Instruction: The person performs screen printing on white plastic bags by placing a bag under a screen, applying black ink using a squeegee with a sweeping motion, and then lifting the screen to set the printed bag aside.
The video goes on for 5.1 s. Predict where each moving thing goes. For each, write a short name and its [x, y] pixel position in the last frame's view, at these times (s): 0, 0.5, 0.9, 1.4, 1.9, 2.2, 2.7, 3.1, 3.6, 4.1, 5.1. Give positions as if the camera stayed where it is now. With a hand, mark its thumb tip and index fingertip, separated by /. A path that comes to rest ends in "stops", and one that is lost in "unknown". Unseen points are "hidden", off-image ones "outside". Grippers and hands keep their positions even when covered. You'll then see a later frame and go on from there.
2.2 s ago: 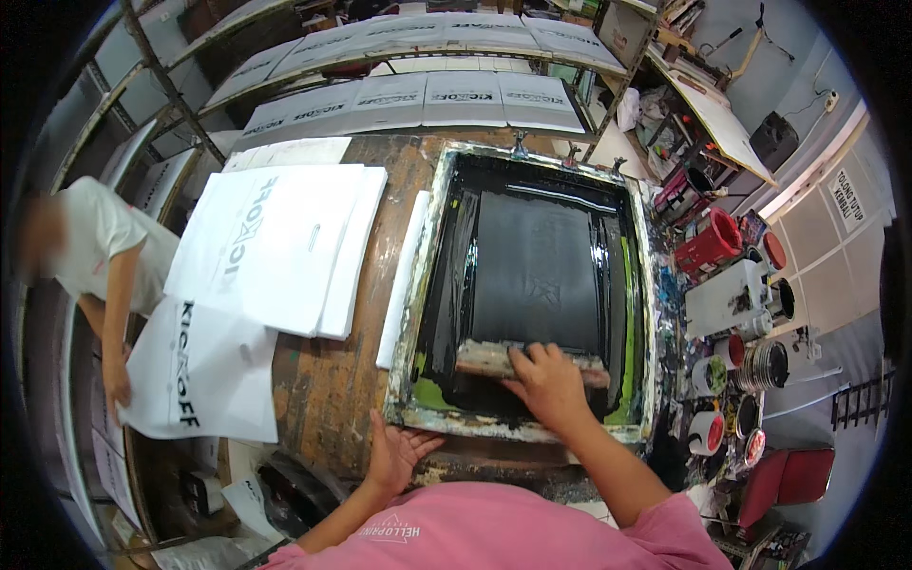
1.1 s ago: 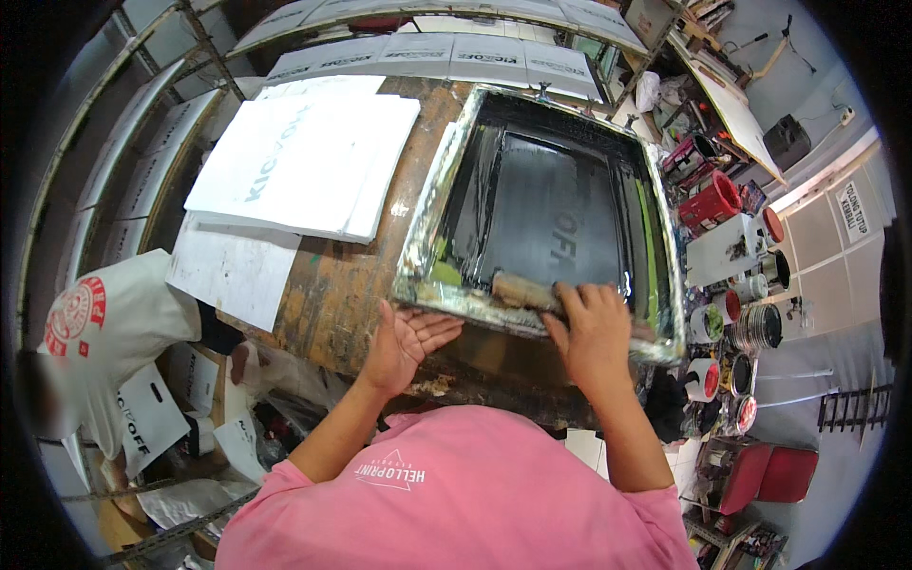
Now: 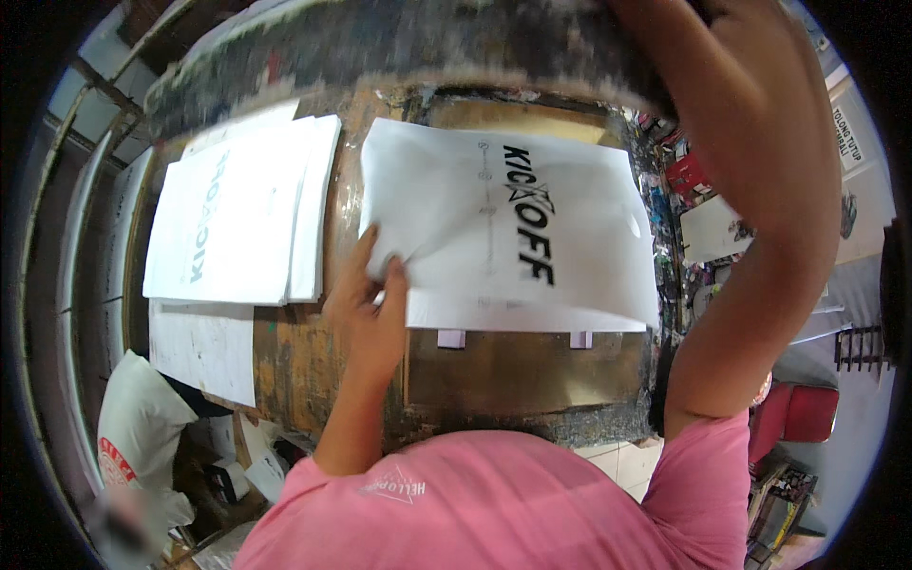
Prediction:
wooden-handled squeegee: [563, 88] [556, 22] [589, 110] [527, 184] [519, 164] [528, 272] [534, 342] [524, 270] hidden hidden [532, 232]
hinged screen-printing frame: [428, 43] [406, 105] [513, 185] [510, 235] [509, 232] [510, 236] [521, 244] [526, 257] [481, 109] [524, 98] [494, 244]
white KICKOFF plastic bag: [510, 225] [308, 260] [265, 269] [250, 285] [250, 285] [250, 285] [250, 285] [250, 285] hidden hidden hidden
white KICKOFF plastic bag: hidden [509, 238] [509, 238] [509, 238] [509, 238] [509, 238] [509, 238] [509, 238] [509, 238] [522, 226] [256, 297]
left hand: [393, 265]/[369, 229] [192, 298]/[180, 271] [206, 260]/[166, 247] [344, 363]/[403, 353] [346, 370]/[399, 362] [347, 366]/[402, 359] [355, 358]/[405, 349] [326, 398]/[357, 306] [448, 334]/[385, 286] [403, 262]/[379, 228] [276, 420]/[347, 301]
right hand: outside/[630, 15] [590, 38]/[615, 22] [589, 116]/[650, 17] [529, 198]/[513, 169] [493, 175]/[503, 156] [503, 291]/[510, 266] [500, 356]/[517, 334] [539, 294]/[572, 245] outside/[664, 110] outside/[668, 74] [549, 265]/[580, 181]

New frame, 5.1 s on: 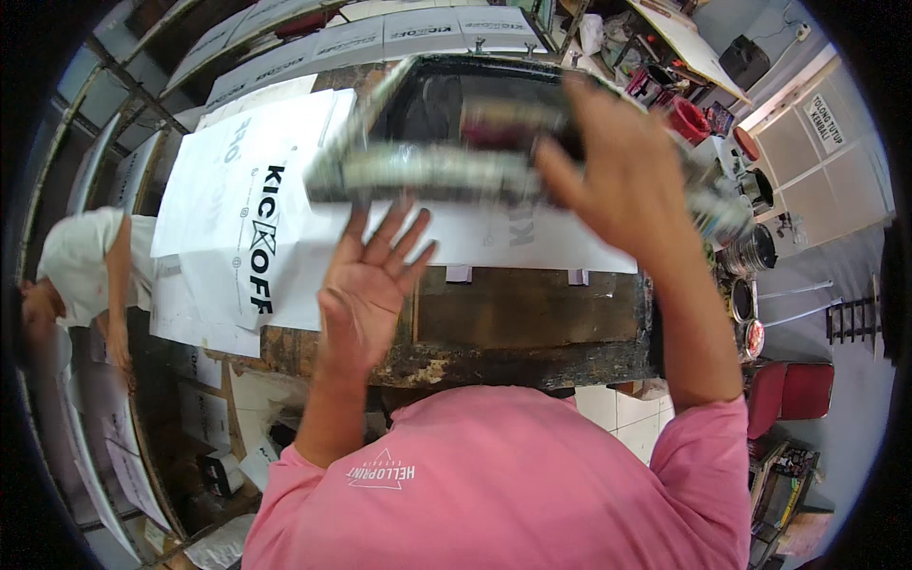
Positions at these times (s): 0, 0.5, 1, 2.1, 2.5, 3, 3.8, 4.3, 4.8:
wooden-handled squeegee: [534, 125] [525, 263] [516, 113] [544, 3] outside outside outside outside outside
hinged screen-printing frame: [506, 135] [510, 190] [503, 186] [522, 39] outside [532, 6] [569, 62] [635, 45] [561, 57]
white KICKOFF plastic bag: [513, 237] [513, 237] [513, 237] [513, 237] [521, 155] [392, 188] [391, 210] stops
left hand: [299, 299]/[371, 216] [358, 313]/[414, 312] [363, 320]/[413, 317] [447, 291]/[400, 244] [433, 202]/[409, 173] [243, 255]/[227, 241] [623, 486]/[650, 495] [715, 470]/[729, 454] [706, 521]/[706, 506]
right hand: [549, 150]/[565, 89] [506, 286]/[506, 253] [491, 117]/[502, 109] outside/[609, 36] outside outside/[602, 4] outside/[612, 47] outside outside/[602, 27]

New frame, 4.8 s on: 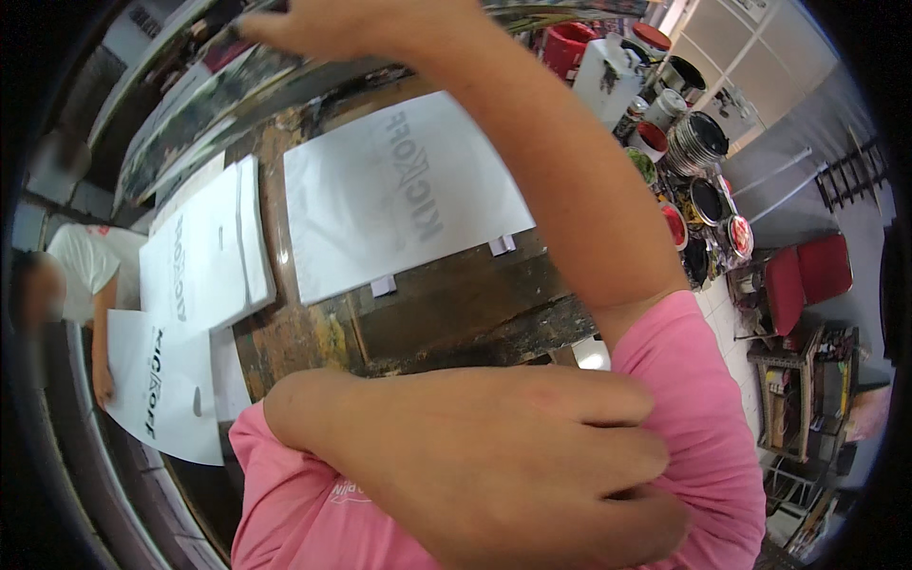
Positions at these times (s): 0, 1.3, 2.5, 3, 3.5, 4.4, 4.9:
wooden-handled squeegee: [235, 46] [398, 130] [446, 247] [364, 171] [335, 118] [285, 23] [285, 41]
hinged screen-printing frame: [306, 74] [405, 178] [404, 184] [335, 171] [236, 101] [243, 107] [276, 98]
white KICKOFF plastic bag: [399, 192] [399, 192] [399, 192] [399, 192] [399, 192] [299, 225] [229, 277]
left hand: [633, 525]/[615, 512] [303, 348]/[356, 333] [300, 339]/[352, 323] [263, 349]/[290, 279] [386, 284]/[324, 267] [237, 290]/[220, 277] [157, 308]/[135, 320]
right hand: [250, 13]/[332, 19] [394, 144]/[382, 127] [424, 268]/[438, 248] [372, 182]/[382, 148] [226, 19]/[295, 22] [294, 13]/outside [286, 29]/outside

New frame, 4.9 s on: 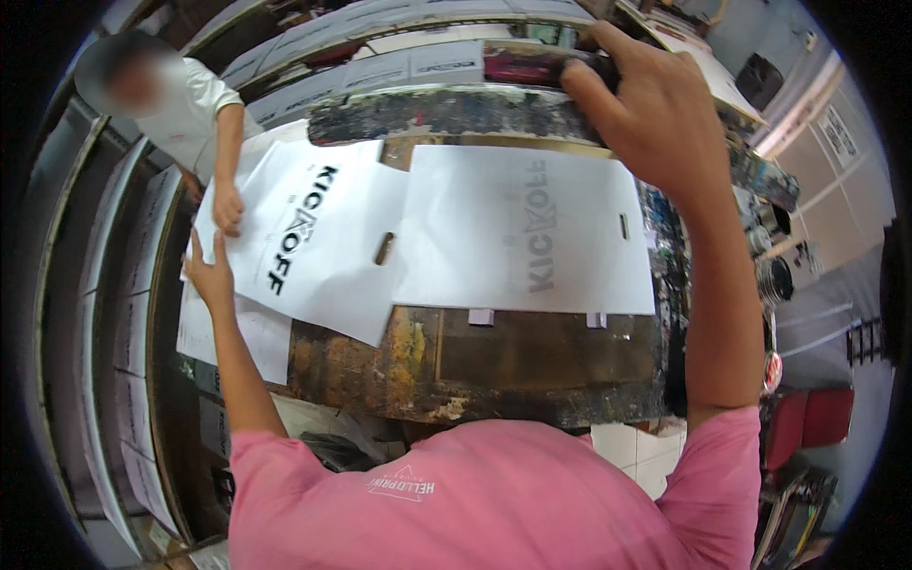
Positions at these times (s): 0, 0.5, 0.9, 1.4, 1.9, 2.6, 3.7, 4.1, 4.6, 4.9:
wooden-handled squeegee: [556, 68] [550, 327] [545, 264] [537, 158] [562, 329] [555, 58] [572, 47] [570, 274] [535, 138] [536, 167]
hinged screen-printing frame: [520, 114] [534, 229] [531, 231] [528, 231] [540, 235] [516, 99] [547, 97] [533, 211] [525, 223] [523, 236]
white KICKOFF plastic bag: [316, 239] [193, 228] [193, 228] [193, 228] hidden hidden hidden hidden hidden hidden
white KICKOFF plastic bag: [524, 231] hidden hidden hidden hidden [528, 225] [328, 265] [262, 202] stops
left hand: [223, 234]/[191, 235] [370, 330]/[432, 338] [370, 348]/[428, 357] [371, 349]/[427, 352] [357, 352]/[426, 339] [475, 322]/[428, 279] [222, 254]/[202, 253] [320, 316]/[406, 292] [375, 339]/[429, 342] [375, 344]/[424, 351]
right hand: [577, 65]/[591, 34] [531, 344]/[535, 316] [526, 284]/[524, 254] [511, 164]/[521, 154] [537, 342]/[550, 315] [565, 21]/[610, 63] [589, 36]/[620, 71] [581, 287]/[572, 242] [522, 145]/[517, 129] [511, 173]/[521, 158]

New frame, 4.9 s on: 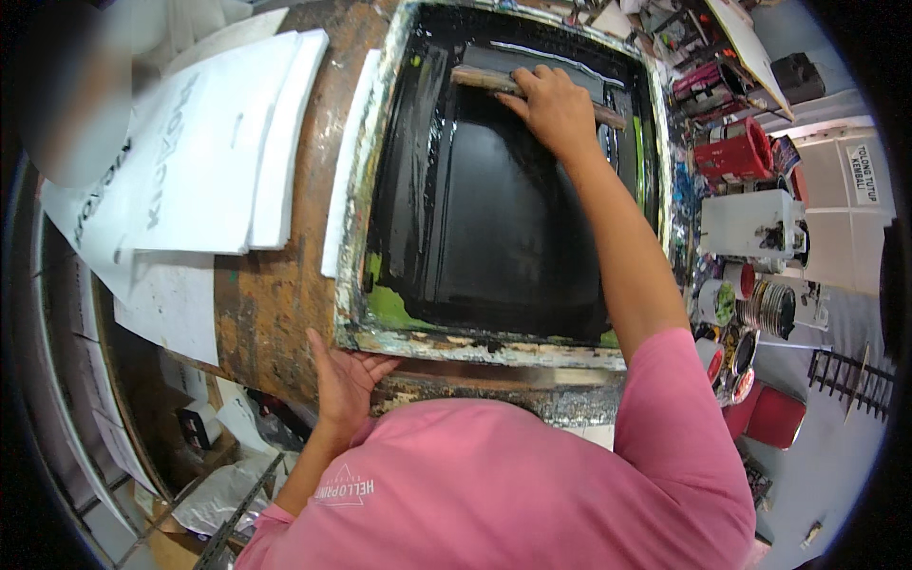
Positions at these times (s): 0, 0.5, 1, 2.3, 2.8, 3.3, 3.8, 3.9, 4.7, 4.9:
wooden-handled squeegee: [539, 95] [530, 299] [534, 323] hidden [738, 8] [547, 304] [527, 256] [528, 220] [535, 291] [538, 331]
hinged screen-printing frame: [506, 185] [518, 194] [531, 227] [788, 60] [458, 14] [521, 211] [516, 177] [514, 170] [513, 176] [527, 199]
white KICKOFF plastic bag: hidden hidden hidden [522, 186] [261, 193] [181, 193] stops
left hand: [306, 329]/[368, 320] [306, 322]/[371, 308] [277, 344]/[354, 308] [332, 203]/[311, 156] [131, 221]/[120, 204] [266, 364]/[362, 306] [316, 334]/[379, 321] [317, 334]/[379, 321] [311, 329]/[384, 313] [287, 343]/[380, 318]
right hand: [502, 97]/[520, 80] [497, 309]/[510, 281] [514, 342]/[542, 316] unknown

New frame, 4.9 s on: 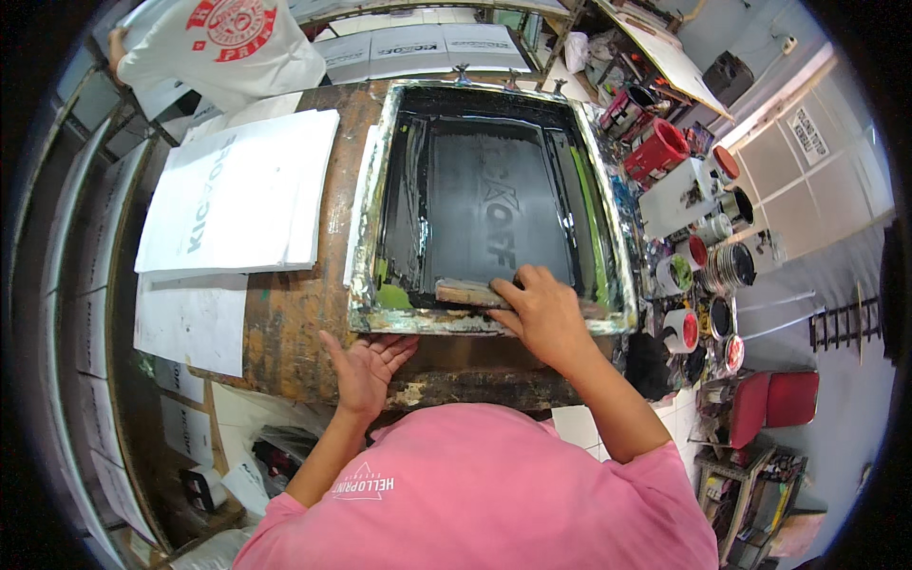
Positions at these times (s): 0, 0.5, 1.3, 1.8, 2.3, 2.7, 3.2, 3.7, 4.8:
wooden-handled squeegee: [513, 298] [517, 91] [529, 52] [535, 30] [500, 210] [474, 117] [490, 228] [504, 292] hidden
hinged screen-printing frame: [487, 204] [495, 138] [453, 40] [441, 71] [474, 201] [476, 207] [483, 214] [491, 213] [458, 50]
white KICKOFF plastic bag: [511, 201] [511, 201] [436, 189] [269, 214] [265, 213] [265, 213] [265, 213] hidden hidden
white KICKOFF plastic bag: hidden hidden [573, 174] [573, 174] hidden hidden hidden hidden [499, 150]
left hand: [315, 330]/[389, 323] [428, 298]/[383, 241] [294, 232]/[275, 205] [221, 230]/[191, 218] [325, 320]/[377, 316] [333, 328]/[376, 330] [329, 325]/[372, 330] [328, 317]/[375, 314] [394, 217]/[378, 186]
right hand: [494, 309]/[503, 286] [532, 103]/[567, 78] outside/[582, 22] [553, 35]/[579, 1] [508, 223]/[494, 197] [461, 121]/[454, 106] [468, 244]/[473, 223] [476, 301]/[494, 282] outside/[545, 15]

